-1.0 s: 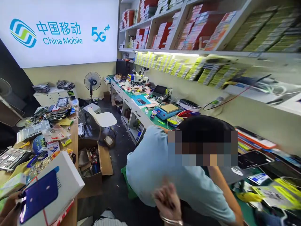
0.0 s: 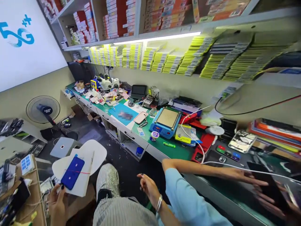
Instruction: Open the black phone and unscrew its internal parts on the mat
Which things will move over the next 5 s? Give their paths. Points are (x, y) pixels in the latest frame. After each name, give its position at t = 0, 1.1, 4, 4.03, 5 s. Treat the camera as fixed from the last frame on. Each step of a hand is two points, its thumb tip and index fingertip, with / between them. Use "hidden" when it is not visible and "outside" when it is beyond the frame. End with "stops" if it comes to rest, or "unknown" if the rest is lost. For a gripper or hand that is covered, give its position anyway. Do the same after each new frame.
white chair: (92, 154) (92, 154) hidden hidden (79, 142)
right hand: (140, 174)/(138, 177) (129, 145)/(127, 147) unknown

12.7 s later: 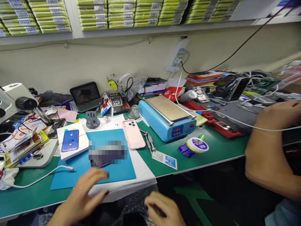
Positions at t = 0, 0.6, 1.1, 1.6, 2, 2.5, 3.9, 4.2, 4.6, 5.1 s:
white box with blue phone picture: (72, 140) (72, 140) (72, 140) (73, 141) (73, 141) (70, 144) (73, 140) (70, 138) (71, 132) (71, 132)
black phone: (107, 155) (108, 153) (107, 150) (106, 162) (106, 162) (106, 162) (106, 162) (106, 162) (106, 158) (105, 158)
small black screwdriver: hidden hidden hidden (159, 161) (160, 166) hidden hidden (159, 169) (162, 164) (162, 164)
left hand: (105, 189)/(108, 179) (106, 159)/(110, 143) (113, 157)/(115, 143) (78, 156)/(78, 151) (73, 153)/(70, 149) (67, 149)/(65, 142) (75, 149)/(76, 141) (78, 152)/(78, 139) (118, 165)/(117, 149) (109, 170)/(112, 144)
right hand: (143, 201)/(143, 206) (158, 140)/(158, 139) (142, 127)/(145, 125) (158, 160)/(156, 158) (157, 162)/(156, 161) unknown

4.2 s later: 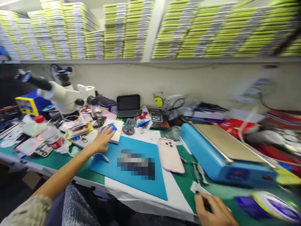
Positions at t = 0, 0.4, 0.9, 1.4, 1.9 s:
black phone: (136, 165) (139, 161) (146, 158) (140, 156) (136, 164)
small black screwdriver: (204, 201) (210, 198) (211, 197) (215, 199) (212, 200)
left hand: (115, 145)/(118, 134) (152, 172)/(153, 157) (150, 170)/(160, 148) (143, 164)/(156, 147) (150, 177)/(152, 159)
right hand: (199, 194)/(198, 196) (207, 190)/(202, 193) (210, 191)/(204, 192) (210, 189)/(207, 192) (211, 194)/(207, 196)

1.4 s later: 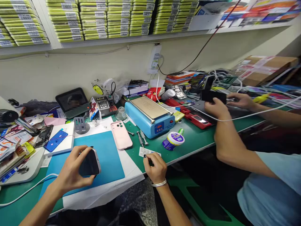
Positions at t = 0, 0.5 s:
black phone: (87, 163) (94, 168)
left hand: (91, 170)/(94, 148) (107, 173)/(105, 155)

